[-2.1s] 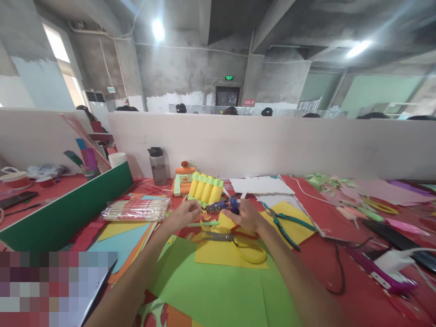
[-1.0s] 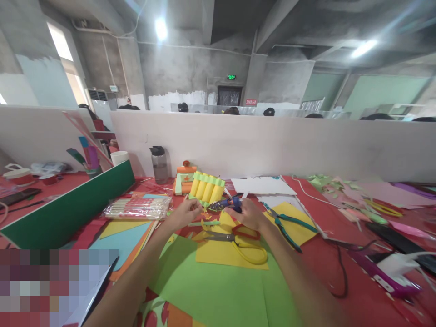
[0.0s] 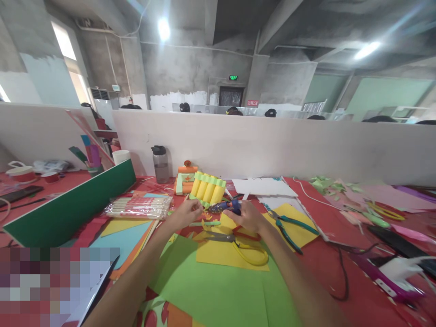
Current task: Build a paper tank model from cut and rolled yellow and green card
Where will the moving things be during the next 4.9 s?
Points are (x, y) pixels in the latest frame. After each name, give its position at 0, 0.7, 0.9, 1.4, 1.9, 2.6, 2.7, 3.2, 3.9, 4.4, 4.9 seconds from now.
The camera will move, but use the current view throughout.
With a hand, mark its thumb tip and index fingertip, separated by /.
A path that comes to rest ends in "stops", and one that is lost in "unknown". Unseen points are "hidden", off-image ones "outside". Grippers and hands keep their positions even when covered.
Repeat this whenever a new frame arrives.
blue hot glue gun: (228, 206) (228, 206) (228, 206) (228, 207) (227, 207) (237, 198) (240, 196) (258, 184) (255, 207) stops
right hand: (224, 211)/(235, 218) (225, 210)/(236, 217) (224, 210)/(235, 218) (224, 211)/(235, 218) (224, 212)/(235, 219) (233, 204)/(240, 212) (236, 202)/(241, 210) (252, 195)/(256, 200) (254, 214)/(263, 215) (231, 196)/(235, 189) unknown

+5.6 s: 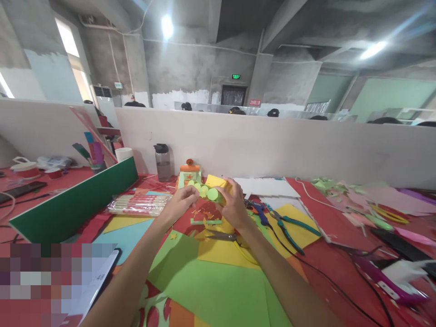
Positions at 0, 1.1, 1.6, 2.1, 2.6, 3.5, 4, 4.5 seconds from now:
left hand: (199, 196)/(197, 200) (199, 200)/(198, 202) (202, 203)/(203, 205) (204, 203)/(205, 205) (200, 196)/(205, 191) (210, 209)/(221, 195) (209, 206)/(218, 189) (209, 206)/(218, 191)

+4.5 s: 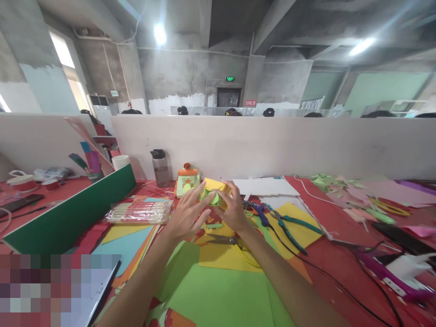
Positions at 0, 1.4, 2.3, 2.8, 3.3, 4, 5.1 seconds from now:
yellow and green paper tank body: (211, 193) (210, 205) (211, 204) (208, 203) (208, 201) (211, 204) (196, 198)
right hand: (213, 203)/(212, 190) (222, 190)/(218, 186) (223, 187)/(219, 185) (220, 191)/(216, 189) (221, 191)/(218, 189) unknown

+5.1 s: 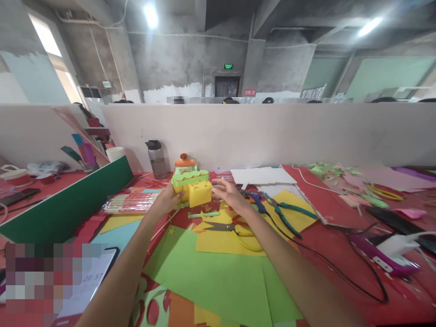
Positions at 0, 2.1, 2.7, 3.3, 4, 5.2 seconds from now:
yellow and green paper tank body: (193, 188) (210, 192) (199, 177) (200, 180) (199, 188) (202, 194)
right hand: (212, 188)/(211, 182) (214, 192)/(212, 178) (223, 175)/(224, 169) (216, 185)/(213, 180) (214, 195)/(212, 185) (218, 202)/(216, 197)

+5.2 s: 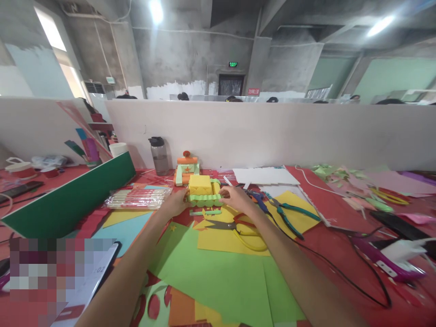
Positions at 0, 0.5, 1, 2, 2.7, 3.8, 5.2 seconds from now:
scissors with yellow and red handles: (234, 226) (234, 226) (234, 226) (238, 228) (243, 230) (247, 228) (256, 231)
yellow card sheet with cut edge: (230, 236) (230, 236) (230, 236) (230, 236) (230, 236) (231, 239) (218, 254)
right hand: (220, 200)/(218, 195) (220, 197)/(219, 192) (221, 234)/(219, 225) (227, 225)/(227, 220) (221, 222)/(225, 221) (221, 209)/(226, 211) (232, 211)/(232, 211)

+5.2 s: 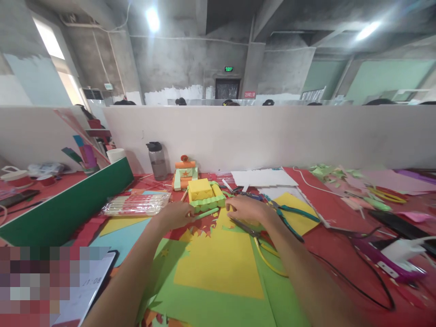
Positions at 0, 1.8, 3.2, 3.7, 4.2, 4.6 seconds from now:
yellow card sheet with cut edge: (219, 259) (219, 259) (224, 247) (220, 247) (216, 248) (212, 248)
light green pen: (205, 214) (215, 205) (236, 183) (236, 187) (228, 191) (226, 208)
left hand: (193, 218)/(190, 220) (208, 210)/(207, 213) (211, 252)/(215, 234) unknown
right hand: (231, 214)/(231, 214) (209, 206)/(213, 211) (239, 174)/(239, 182) (230, 181)/(239, 186) (226, 189)/(220, 190) (213, 212)/(218, 214)

